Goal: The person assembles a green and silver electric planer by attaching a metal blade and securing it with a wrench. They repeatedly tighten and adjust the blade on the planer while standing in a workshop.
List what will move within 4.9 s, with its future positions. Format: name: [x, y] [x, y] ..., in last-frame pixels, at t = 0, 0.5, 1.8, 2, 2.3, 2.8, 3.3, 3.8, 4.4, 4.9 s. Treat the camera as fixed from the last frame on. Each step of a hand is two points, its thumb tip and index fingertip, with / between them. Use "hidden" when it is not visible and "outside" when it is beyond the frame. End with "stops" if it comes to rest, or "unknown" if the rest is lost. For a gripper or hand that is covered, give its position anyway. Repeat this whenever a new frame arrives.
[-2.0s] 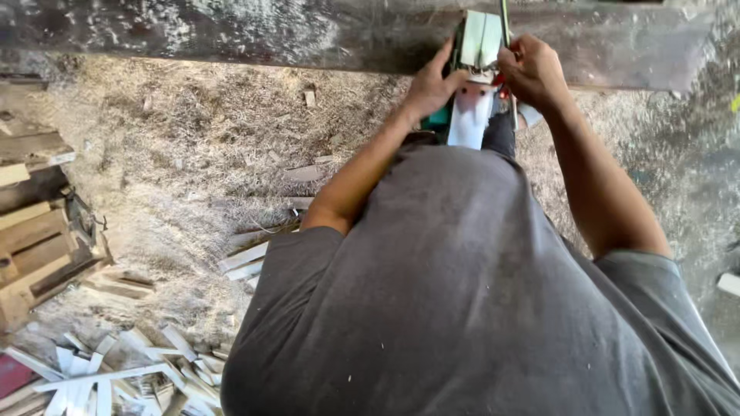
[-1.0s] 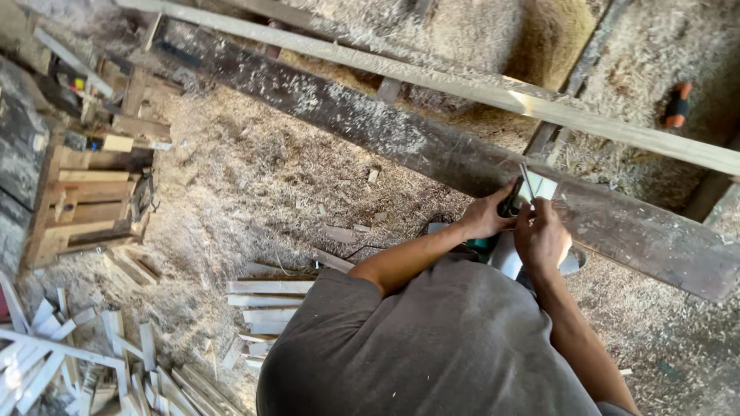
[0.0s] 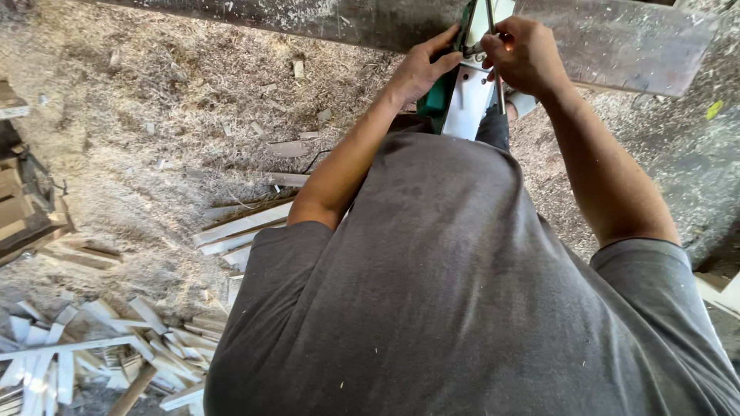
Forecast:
green and silver electric planer: [469, 72] [476, 74] [472, 75] [476, 76] [473, 75] [480, 72] [479, 77] [484, 76] [484, 71] [482, 69]
metal T-handle socket wrench: [494, 46] [491, 47] [498, 42] [498, 50] [495, 49] [517, 49] [500, 61] [515, 56] [512, 42] [519, 40]
left hand: [475, 52]/[468, 9] [476, 51]/[467, 15] [470, 56]/[466, 12] [478, 55]/[470, 10] [477, 52]/[470, 10] [484, 48]/[468, 8] [489, 51]/[473, 6] [494, 47]/[470, 3] stops
right hand: [486, 38]/[489, 38] [481, 46]/[488, 52] [491, 41]/[489, 37] [495, 42]/[494, 47] [489, 42]/[489, 51] [508, 45]/[511, 44] [499, 56]/[495, 47] [503, 54]/[508, 58] [514, 46]/[513, 35] [499, 58]/[507, 59]

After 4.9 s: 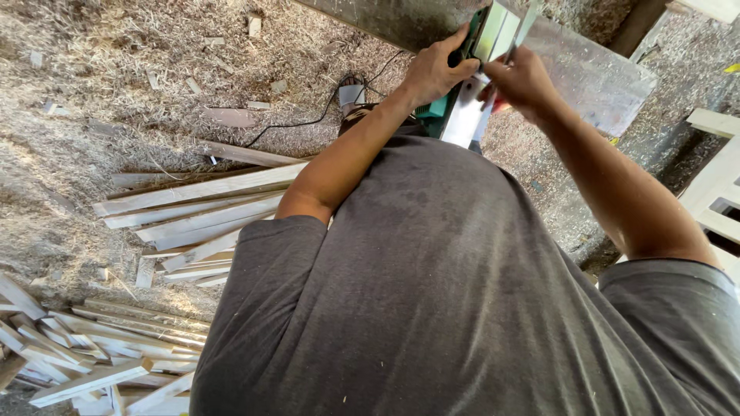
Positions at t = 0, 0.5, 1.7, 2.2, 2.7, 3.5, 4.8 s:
green and silver electric planer: [472, 79] [474, 80] [471, 85] [470, 79] [452, 80] [455, 89] [433, 82]
metal T-handle socket wrench: [509, 58] [522, 74] [506, 78] [563, 61] [544, 75] stops
left hand: [489, 59]/[467, 15] [492, 59]/[474, 7] [484, 64]/[466, 17] [467, 58]/[467, 32] [444, 49]/[439, 58] [460, 71]/[456, 62] [452, 54]/[432, 41]
right hand: [488, 71]/[492, 73] [506, 68]/[507, 71] [496, 68]/[497, 77] [557, 60]/[560, 57] [476, 76]/[479, 84] [464, 78]/[466, 74] [453, 76]/[455, 70]

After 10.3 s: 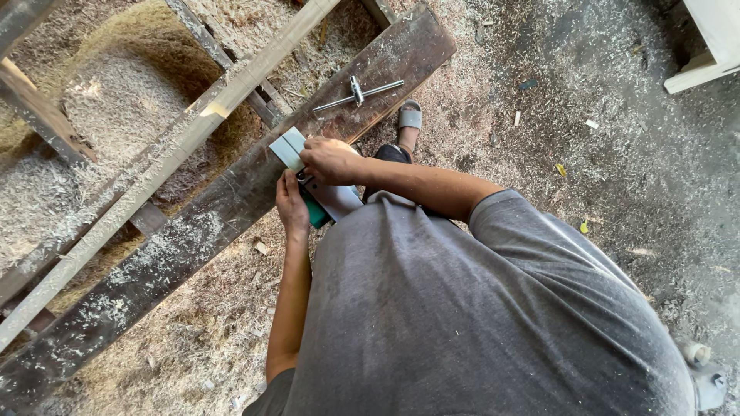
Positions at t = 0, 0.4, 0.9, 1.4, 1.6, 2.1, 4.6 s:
left hand: [287, 172]/[291, 166] [293, 171]/[296, 164] [298, 174]/[289, 161] stops
right hand: [304, 170]/[309, 167] [311, 171]/[307, 168] [312, 169]/[312, 163] [315, 169]/[310, 165] [314, 166]/[311, 163] [312, 176]/[306, 163] [361, 144]/[357, 128]

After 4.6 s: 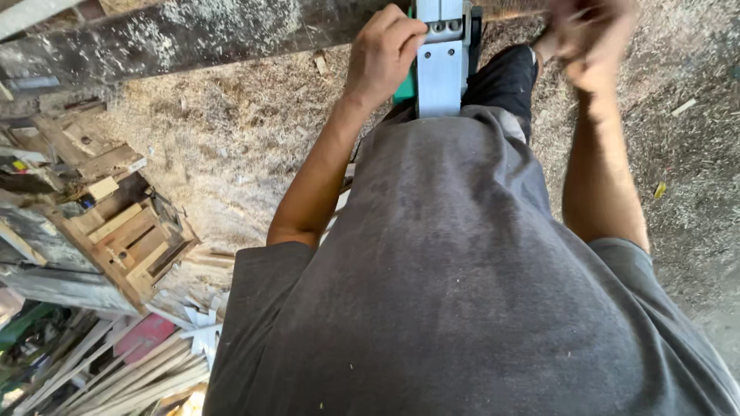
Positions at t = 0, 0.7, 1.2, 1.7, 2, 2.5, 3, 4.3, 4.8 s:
green and silver electric planer: [439, 49] [438, 28] [441, 29] [443, 34] [441, 45] [441, 45] [448, 47] [445, 53] [443, 46]
left hand: [425, 35]/[422, 32] [424, 6]/[422, 13] [433, 9]/[424, 7] [432, 14]/[431, 20] [435, 30]/[421, 28] [427, 33]/[421, 20] [428, 57]/[421, 33] unknown
right hand: [528, 39]/[541, 9] [458, 17]/[462, 11] [459, 12]/[470, 6] [462, 21]/[470, 18] [461, 30]/[470, 23] [478, 9]/outside [483, 31]/[481, 2] [480, 28]/[473, 11] [477, 24]/outside

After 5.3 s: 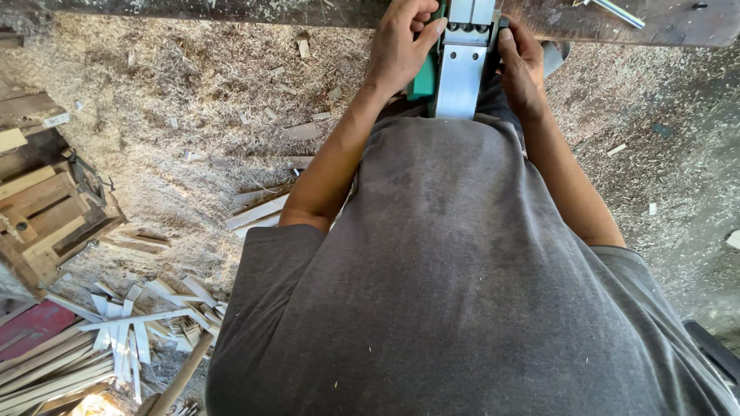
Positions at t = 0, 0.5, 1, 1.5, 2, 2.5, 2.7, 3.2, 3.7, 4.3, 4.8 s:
green and silver electric planer: [460, 49] [464, 48] [462, 35] [465, 29] [467, 29] [466, 30] [464, 30] [467, 35] [462, 47] [466, 36] [470, 40]
metal T-handle socket wrench: [601, 3] [601, 3] [601, 3] [601, 3] [601, 3] [601, 3] [601, 3] [601, 3] [601, 3] outside [496, 19]
left hand: [444, 21]/[433, 9] [462, 36]/[445, 34] [445, 20]/[458, 19] [452, 14]/[461, 11] [451, 11]/[457, 10] [453, 15]/[466, 9] [464, 6]/outside [466, 19]/outside [462, 18]/outside [490, 21]/outside [500, 14]/outside
right hand: [504, 26]/[491, 10] [500, 40]/[494, 20] [489, 21]/[489, 14] [486, 16]/[497, 18] [486, 17]/[493, 16] [486, 22]/[495, 20] [502, 13]/[515, 0] [503, 18]/outside outside outside outside/[501, 9]

